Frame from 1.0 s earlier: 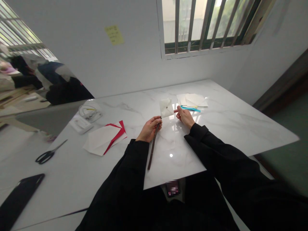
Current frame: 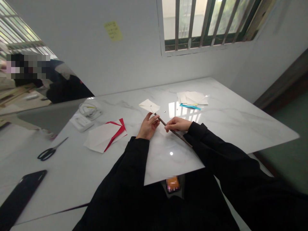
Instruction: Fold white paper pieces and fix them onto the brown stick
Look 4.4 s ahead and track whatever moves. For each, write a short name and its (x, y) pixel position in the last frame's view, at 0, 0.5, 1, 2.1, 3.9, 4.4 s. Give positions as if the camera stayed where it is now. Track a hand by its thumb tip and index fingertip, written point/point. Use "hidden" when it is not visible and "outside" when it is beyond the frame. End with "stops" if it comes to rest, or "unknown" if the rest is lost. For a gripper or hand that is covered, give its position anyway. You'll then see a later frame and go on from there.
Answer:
brown stick: (173, 132) (177, 134) (176, 134) (167, 147) stops
folded white paper pinwheel: (150, 106) (150, 112) (148, 113) (165, 118) stops
small dark pin: (151, 106) (150, 111) hidden (166, 117) (168, 119) (167, 119)
left hand: (158, 116)/(154, 112) (150, 113)/(148, 113) (150, 112)/(148, 114) (149, 119)/(151, 115) unknown
right hand: (163, 129)/(167, 133) (169, 134)/(174, 137) (169, 135)/(174, 138) (171, 114)/(173, 109) (171, 119)/(171, 113) (170, 120)/(170, 114)

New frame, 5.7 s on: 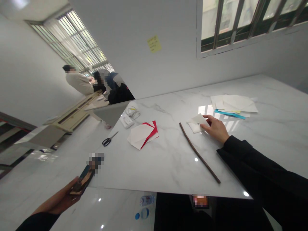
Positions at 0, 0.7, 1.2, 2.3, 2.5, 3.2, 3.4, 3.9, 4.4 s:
folded white paper pinwheel: (197, 124) (197, 124) (199, 120) (198, 114) (196, 115) (195, 116) (198, 118) stops
small dark pin: (198, 124) (198, 124) (200, 120) (200, 115) (197, 115) (196, 117) (198, 119) (198, 119) (201, 120)
right hand: (202, 124)/(202, 117) (202, 124)/(202, 117) (203, 121)/(203, 117) (203, 116)/(204, 115) (203, 115)/(204, 112) (204, 116)/(204, 113) (205, 118)/(206, 113) (204, 120)/(206, 121) (204, 120)/(207, 116)

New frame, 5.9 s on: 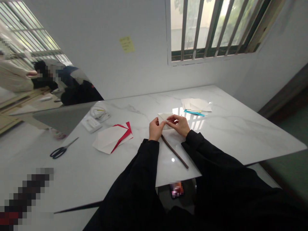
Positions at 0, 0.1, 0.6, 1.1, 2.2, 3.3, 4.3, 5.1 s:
folded white paper pinwheel: (166, 120) (164, 120) (151, 114) (154, 114) (164, 122) (157, 121) (162, 124) (163, 123)
left hand: (167, 121)/(164, 119) (165, 121)/(163, 118) (151, 117)/(150, 116) (154, 117)/(151, 114) (163, 124)/(158, 117) (150, 120)/(152, 120) (153, 118)/(154, 118) (156, 116)/(157, 123)
right hand: (166, 122)/(167, 121) (167, 121)/(168, 120) (175, 114)/(176, 115) (179, 117)/(177, 117) (167, 122)/(167, 119) (161, 129)/(165, 136) (168, 125)/(170, 109) (173, 116)/(173, 118)

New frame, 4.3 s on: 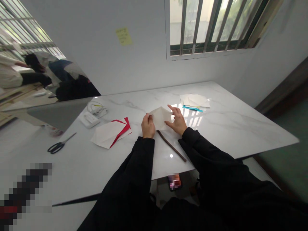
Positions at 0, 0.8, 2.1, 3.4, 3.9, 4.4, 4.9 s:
folded white paper pinwheel: (160, 119) (161, 118) (155, 114) hidden (108, 130) (107, 135) (107, 135)
left hand: (151, 113)/(152, 113) (154, 111)/(155, 118) (142, 111)/(144, 121) unknown
right hand: (166, 121)/(168, 105) (171, 112)/(171, 114) (165, 116)/(168, 118) (167, 114)/(165, 116) (165, 118)/(164, 117) unknown

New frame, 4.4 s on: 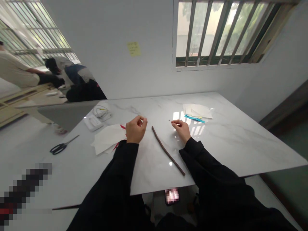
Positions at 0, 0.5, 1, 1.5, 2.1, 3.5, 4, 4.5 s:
creased white paper sheet: (199, 111) (199, 111) (196, 112) (189, 105) (165, 124) (156, 135) (156, 135) (156, 130)
left hand: (145, 121)/(145, 125) (153, 123)/(151, 131) (154, 124)/(152, 132) (155, 122)/(153, 128) (159, 122)/(151, 114) (160, 125)/(159, 120) (159, 125)/(156, 125) (161, 124)/(158, 121)

